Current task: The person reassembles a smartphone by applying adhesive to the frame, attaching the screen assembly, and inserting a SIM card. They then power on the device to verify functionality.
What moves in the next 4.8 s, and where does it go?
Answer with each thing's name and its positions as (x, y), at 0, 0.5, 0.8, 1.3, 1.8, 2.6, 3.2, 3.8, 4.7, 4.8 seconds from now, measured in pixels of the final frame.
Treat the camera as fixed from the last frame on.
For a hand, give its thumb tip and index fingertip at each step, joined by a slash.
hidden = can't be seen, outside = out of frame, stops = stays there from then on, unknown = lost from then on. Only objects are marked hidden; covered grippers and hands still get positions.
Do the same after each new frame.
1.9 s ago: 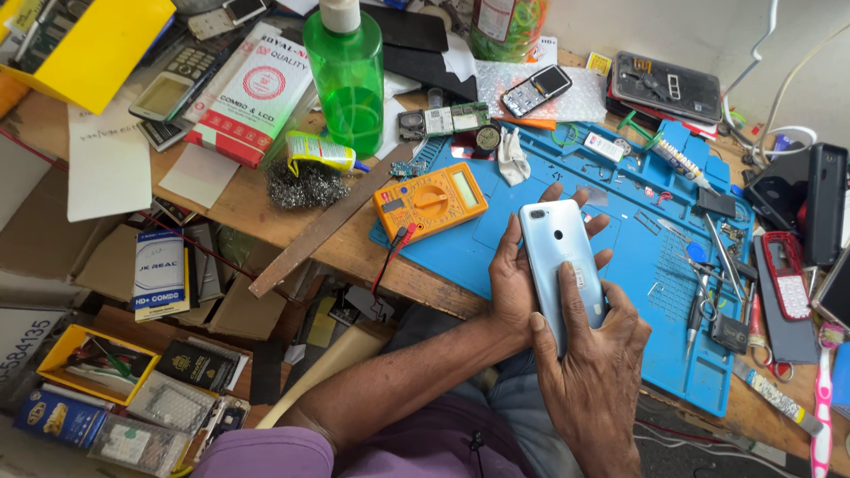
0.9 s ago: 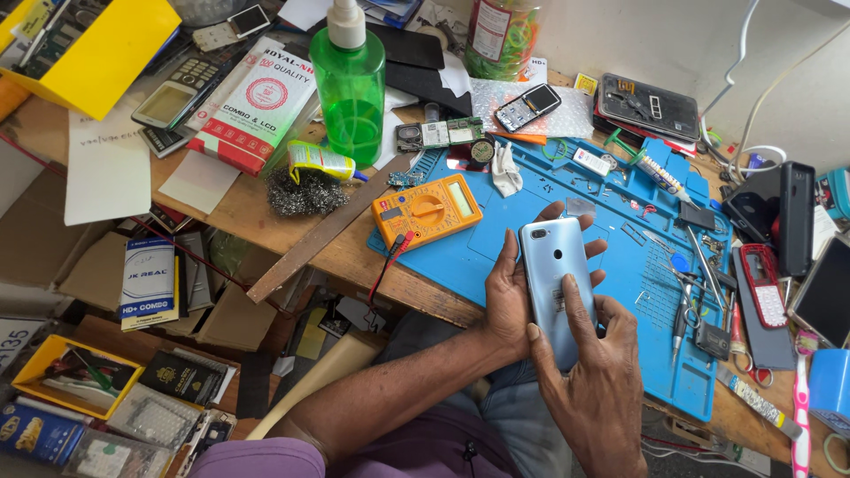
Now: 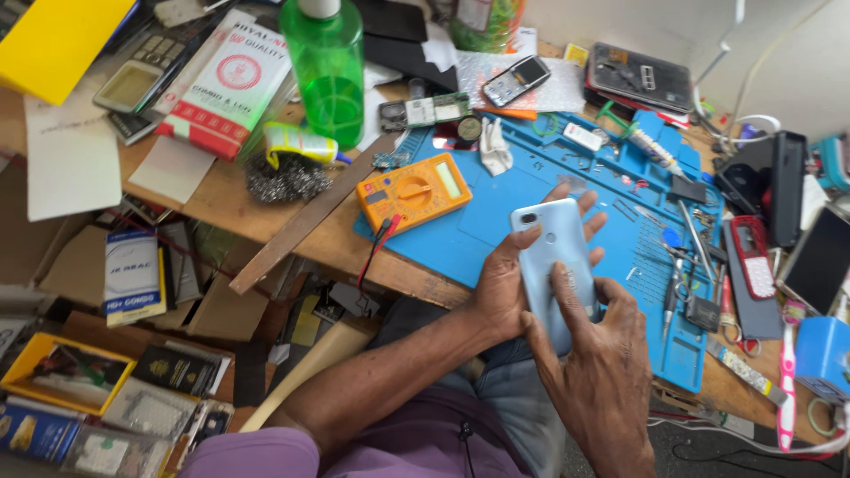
light blue smartphone: (554, 270) (570, 270) (578, 265) (598, 230) (632, 259) (583, 266) (585, 267) (602, 240) (599, 164) (595, 165)
left hand: (526, 225)/(565, 189) (556, 226)/(568, 213) (560, 218)/(560, 228) (542, 184)/(548, 184) (622, 253)/(630, 239) (570, 263)/(572, 248) (567, 261)/(564, 251) (599, 220)/(615, 211) (567, 102)/(600, 98) (565, 104)/(596, 98)
right hand: (528, 326)/(558, 269) (609, 299)/(608, 277) (621, 292)/(628, 266) (639, 278)/(647, 261) (651, 279)/(659, 258) (590, 281)/(599, 262) (603, 285)/(610, 269) (664, 247)/(697, 209) (623, 191)/(643, 155) (620, 192)/(640, 156)

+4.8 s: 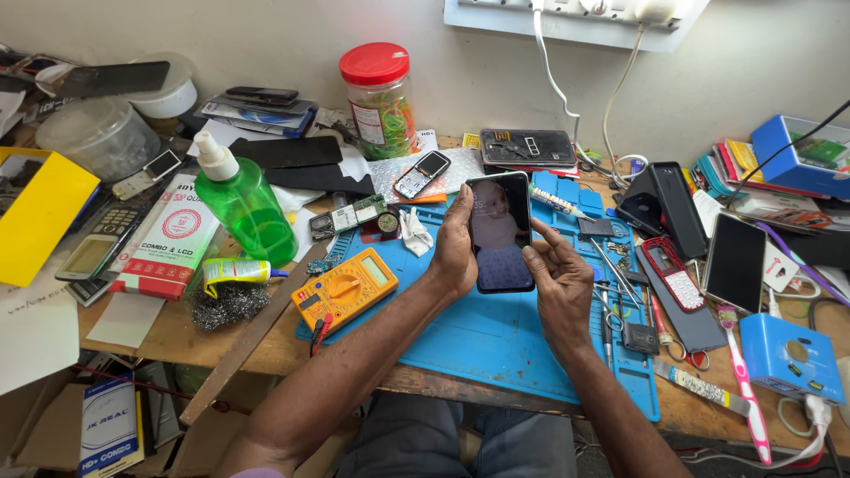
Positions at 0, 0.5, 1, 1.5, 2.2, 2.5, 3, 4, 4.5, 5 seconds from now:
light blue smartphone: (501, 232) (499, 234) (500, 236) (500, 236) (499, 239) (500, 239) (521, 227) (507, 312) (493, 320) (490, 320)
left hand: (463, 190)/(488, 179) (464, 189)/(498, 187) (463, 193)/(492, 186) (462, 194)/(487, 189) (463, 195)/(501, 193) (464, 194)/(494, 193) (505, 223)/(530, 213) (483, 312)/(499, 299) (468, 314)/(484, 305) (468, 318)/(480, 304)
right hand: (525, 252)/(532, 220) (524, 252)/(530, 221) (524, 255)/(537, 224) (522, 255)/(529, 225) (522, 258)/(528, 229) (521, 260)/(538, 227) (543, 247)/(558, 217) (580, 269)/(575, 260) (505, 264)/(507, 254) (505, 267)/(506, 257)

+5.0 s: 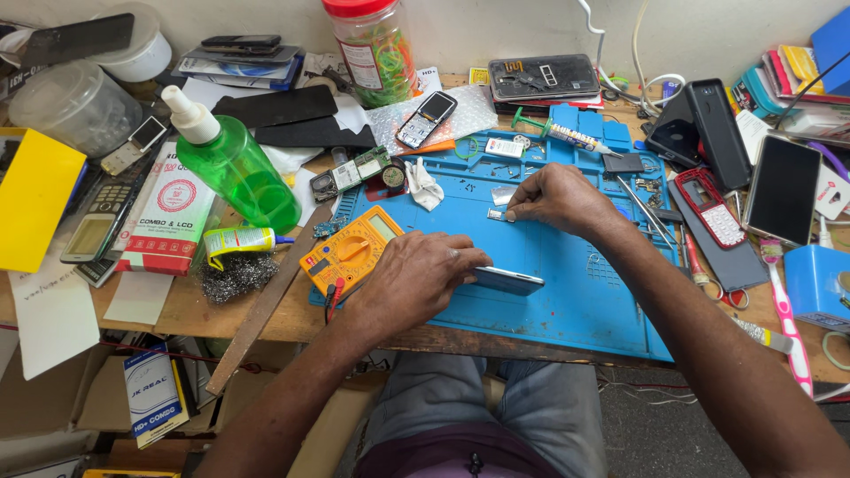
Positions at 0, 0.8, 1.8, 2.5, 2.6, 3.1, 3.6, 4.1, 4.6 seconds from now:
light blue smartphone: (495, 279) (490, 279) (491, 278) (490, 278) (490, 278) (489, 281) (490, 283) (490, 282) (500, 301)
small SIM card tray: (501, 215) (495, 216) (492, 216) (511, 217) (514, 217) (504, 228) (493, 243) (491, 253) hidden
left hand: (472, 279)/(484, 263) (468, 280)/(483, 265) (468, 279)/(483, 262) (476, 284)/(482, 257) (484, 283)/(484, 256) (493, 219)/(484, 230) (494, 221)/(481, 225) (489, 227)/(478, 232) (495, 251)/(480, 252)
right hand: (511, 220)/(512, 210) (498, 221)/(502, 210) (502, 227)/(507, 214) (520, 227)/(512, 204) (523, 226)/(514, 200) (513, 237)/(504, 208) (504, 250)/(497, 222) (522, 244)/(515, 232) (517, 276)/(510, 261)

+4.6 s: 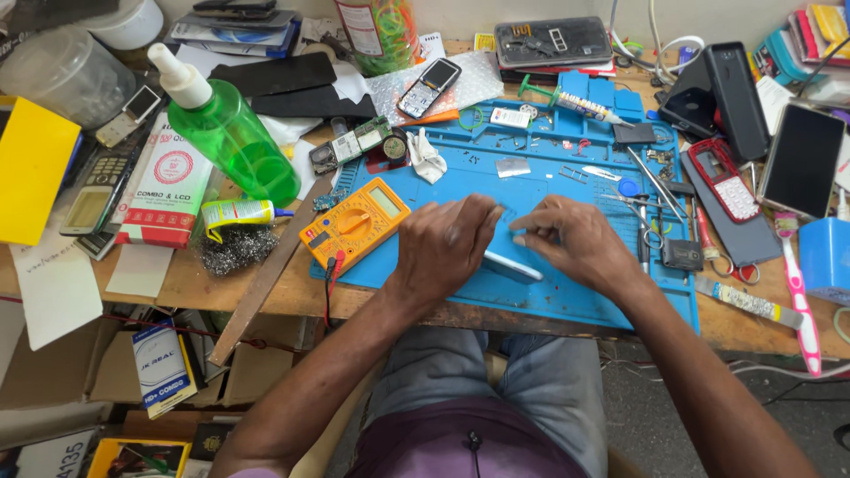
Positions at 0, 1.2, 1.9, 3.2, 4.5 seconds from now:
light blue smartphone: (505, 266) (492, 282) (481, 261) (500, 246) (530, 241)
small SIM card tray: hidden (490, 230) hidden (533, 168) (577, 194)
left hand: (500, 215)/(484, 216) (479, 226)/(466, 225) (463, 172)/(457, 172) (528, 152)/(517, 162) (547, 219)/(533, 198)
right hand: (522, 243)/(515, 228) (541, 236)/(532, 222) (462, 209)/(464, 195) (548, 180)/(548, 165) (578, 212)/(588, 174)

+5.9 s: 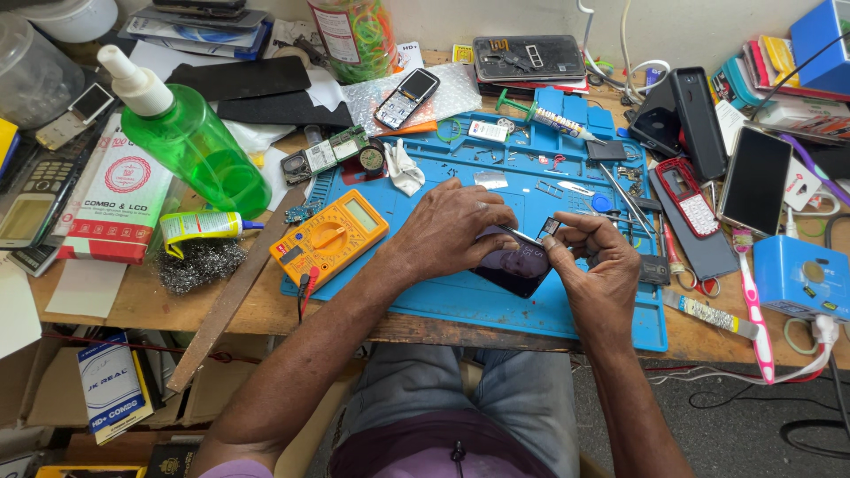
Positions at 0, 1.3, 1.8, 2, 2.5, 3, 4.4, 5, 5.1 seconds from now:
light blue smartphone: (506, 262) (509, 260) (503, 166) (498, 122) (496, 121) (495, 121) (498, 123) stops
small SIM card tray: (547, 231) (543, 250) hidden hidden hidden hidden hidden hidden hidden
left hand: (508, 248)/(509, 231) (508, 245)/(509, 230) (483, 134)/(485, 136) (465, 93)/(482, 94) (457, 91)/(478, 85) (458, 90)/(484, 85) (461, 91)/(483, 84) stops
right hand: (546, 243)/(554, 221) (541, 262)/(542, 243) (529, 182)/(537, 147) (519, 144)/(542, 106) (515, 137)/(527, 105) (514, 138)/(532, 108) stops

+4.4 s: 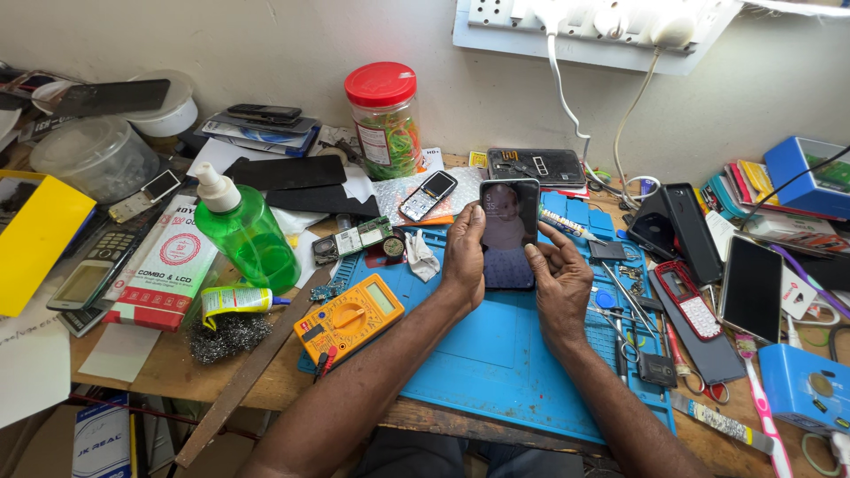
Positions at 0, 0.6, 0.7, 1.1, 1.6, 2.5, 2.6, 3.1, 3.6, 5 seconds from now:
light blue smartphone: (509, 234) (515, 233) (513, 232) (506, 235) (511, 231) (517, 238) (513, 237) (537, 246) (580, 235) (545, 258)
black phone case: (692, 232) (692, 232) (692, 232) (692, 232) (692, 232) (692, 232) (693, 221) (618, 229) (529, 238) (541, 263)
left hand: (476, 205)/(496, 199) (482, 205)/(505, 202) (480, 203)/(501, 199) (478, 207)/(496, 201) (479, 206)/(497, 202) (499, 219)/(508, 207) (494, 218)/(501, 208) (509, 218)/(528, 212) (516, 230)/(510, 190) (517, 220)/(527, 215)
right hand: (526, 250)/(539, 225) (532, 250)/(547, 225) (528, 248)/(543, 222) (529, 248)/(538, 224) (530, 250)/(548, 219) (658, 228)/(660, 219) (684, 243)/(700, 234) (561, 266)/(556, 250) (583, 267)/(590, 240) (584, 293)/(591, 271)

